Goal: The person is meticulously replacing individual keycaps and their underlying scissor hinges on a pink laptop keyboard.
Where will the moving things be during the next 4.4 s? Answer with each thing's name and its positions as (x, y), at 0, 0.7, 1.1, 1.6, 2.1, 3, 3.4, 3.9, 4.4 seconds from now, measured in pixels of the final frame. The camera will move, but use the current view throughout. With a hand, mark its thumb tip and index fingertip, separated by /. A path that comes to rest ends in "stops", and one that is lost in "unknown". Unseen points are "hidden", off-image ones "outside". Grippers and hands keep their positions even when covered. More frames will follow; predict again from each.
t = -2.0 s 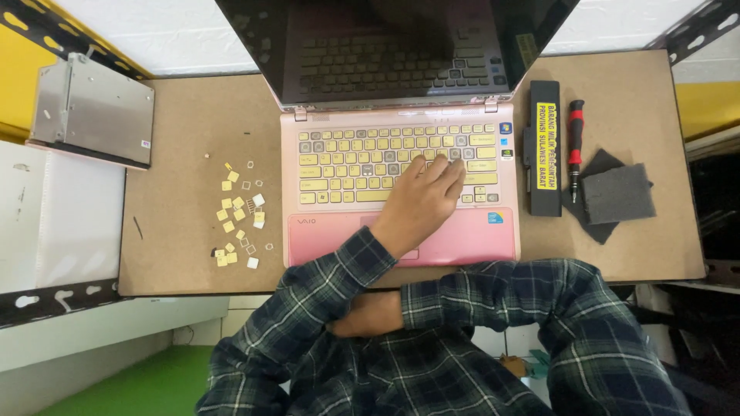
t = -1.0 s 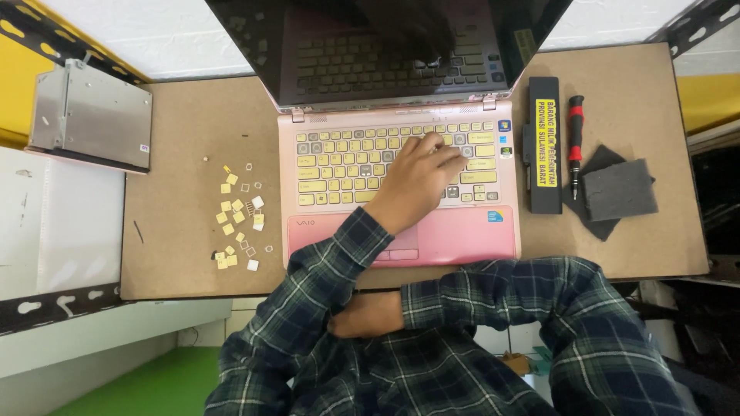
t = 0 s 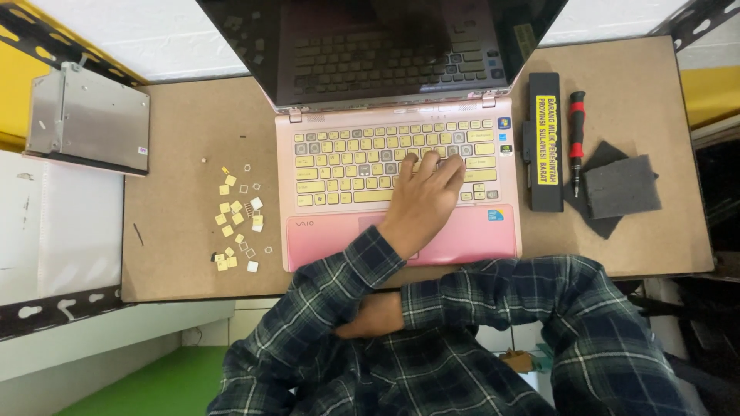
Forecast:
left hand: (453, 175)/(460, 170) (441, 177)/(444, 183) (448, 178)/(450, 175) (448, 170)/(450, 177) (454, 178)/(456, 185) (456, 157)/(451, 176) (437, 160)/(439, 176) (434, 152)/(431, 166) (440, 167)/(435, 169)
right hand: (331, 289)/(339, 282) (343, 326)/(342, 319) (336, 319)/(335, 315) (327, 321)/(315, 306) (328, 342)/(303, 315) (337, 332)/(314, 327) (342, 320)/(334, 313) stops

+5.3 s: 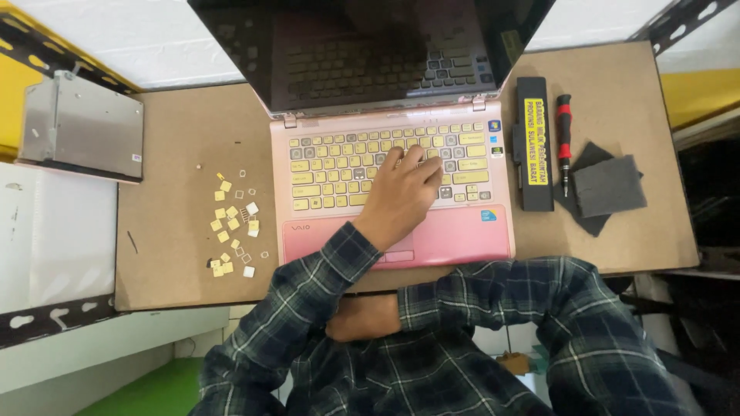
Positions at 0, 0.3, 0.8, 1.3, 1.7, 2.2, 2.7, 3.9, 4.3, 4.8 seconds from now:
left hand: (431, 171)/(431, 176) (432, 166)/(438, 169) (452, 150)/(456, 156) (452, 146)/(459, 145) (461, 151)/(464, 152) (454, 159)/(453, 162) (447, 163)/(450, 165) (443, 166)/(456, 168) (455, 148)/(462, 151) (460, 156)/(455, 159)
right hand: (289, 325)/(278, 310) (323, 323)/(306, 305) (331, 335)/(304, 327) (319, 333)/(302, 319) (300, 334)/(280, 319) (328, 327)/(310, 314) (340, 323)/(343, 324) (337, 327)/(342, 326) (331, 330)/(318, 323) (342, 329)/(322, 313)

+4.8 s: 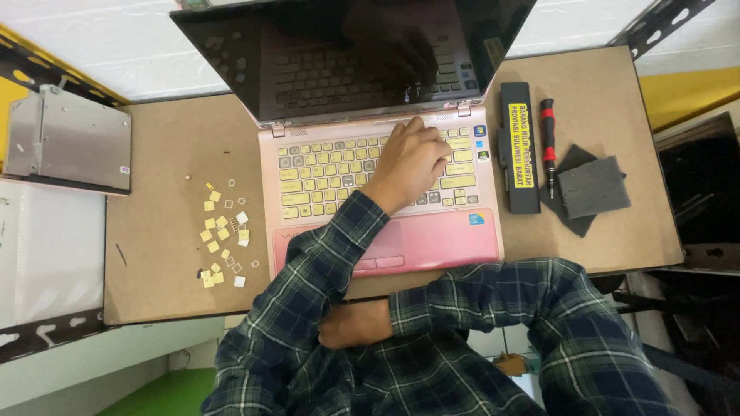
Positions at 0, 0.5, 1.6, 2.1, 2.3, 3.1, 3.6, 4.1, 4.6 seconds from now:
yellow keycap with white underside: hidden hidden (442, 173) (420, 172) (408, 151) (437, 152) stops
left hand: (447, 159)/(442, 162) (445, 148)/(453, 136) (437, 179)/(448, 167) (421, 171)/(421, 171) (409, 161)/(409, 158) (419, 165)/(431, 158) (413, 163)/(428, 162) (413, 163)/(429, 162) (421, 163)/(431, 161)
right hand: (336, 335)/(315, 320) (329, 335)/(314, 325) (339, 331)/(330, 326) (340, 360)/(335, 358) (346, 376)/(344, 375) (453, 164)/(449, 153) (448, 170)/(441, 158) stops

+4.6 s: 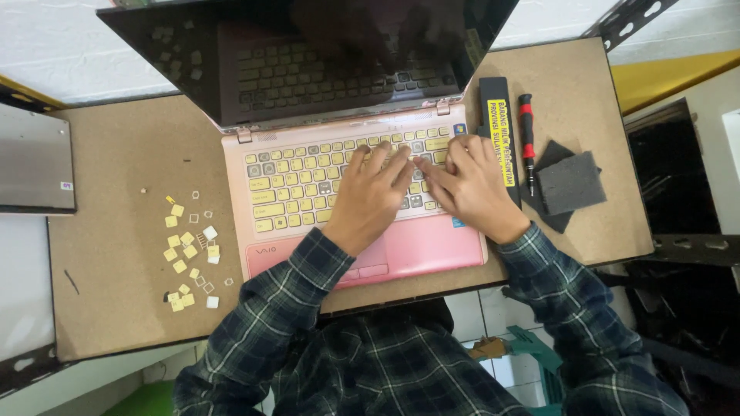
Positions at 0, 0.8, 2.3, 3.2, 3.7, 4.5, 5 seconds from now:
left hand: (400, 169)/(411, 167) (395, 171)/(411, 168) (390, 169)/(411, 159) (392, 171)/(408, 163) (405, 166)/(408, 163) (391, 178)/(409, 164) (213, 235)/(222, 204)
right hand: (427, 175)/(419, 165) (430, 171)/(423, 167) (429, 173)/(420, 165) (428, 174)/(419, 166) (425, 173)/(422, 168) (431, 175)/(428, 154) (450, 182)/(441, 174)

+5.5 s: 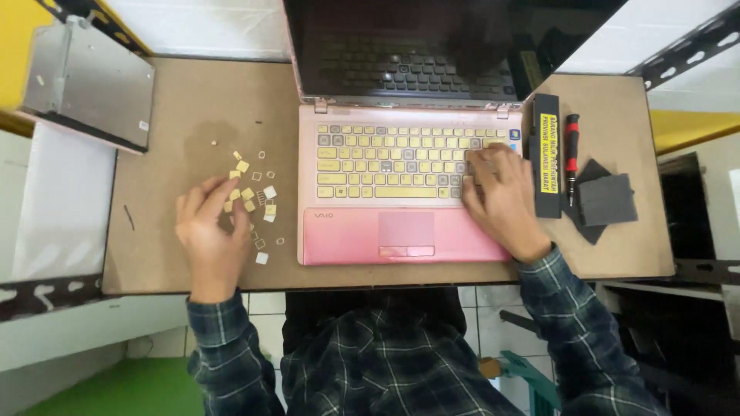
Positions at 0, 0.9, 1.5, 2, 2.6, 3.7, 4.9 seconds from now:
small white scissor hinge: (260, 198) (251, 193) (372, 170) (469, 151) (468, 153) hidden hidden
left hand: (237, 203)/(237, 181) (245, 197)/(251, 183) (280, 196)/(293, 179) (474, 207)/(470, 167) (480, 204)/(468, 164) (493, 196)/(488, 152) (470, 184)/(461, 165)
right hand: (468, 178)/(467, 156) (468, 163)/(463, 154) (461, 148)/(472, 137) (465, 149)/(476, 141) (467, 154)/(475, 135) (475, 158)/(479, 116) (467, 157)/(479, 113)

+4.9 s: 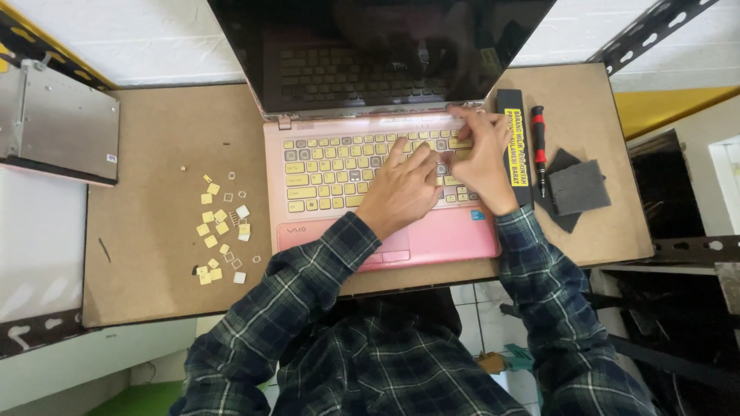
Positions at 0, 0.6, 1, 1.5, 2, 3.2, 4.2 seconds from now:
left hand: (444, 184)/(434, 166) (437, 177)/(437, 161) (434, 175)/(436, 162) (422, 167)/(432, 160) (424, 166)/(436, 158) (430, 165)/(436, 156) (445, 166)/(448, 159)
right hand: (441, 157)/(449, 113) (441, 158)/(453, 113) (442, 161)/(446, 116) (442, 158)/(452, 113) (440, 158)/(452, 114) (450, 172)/(444, 162) (469, 167)/(461, 155)

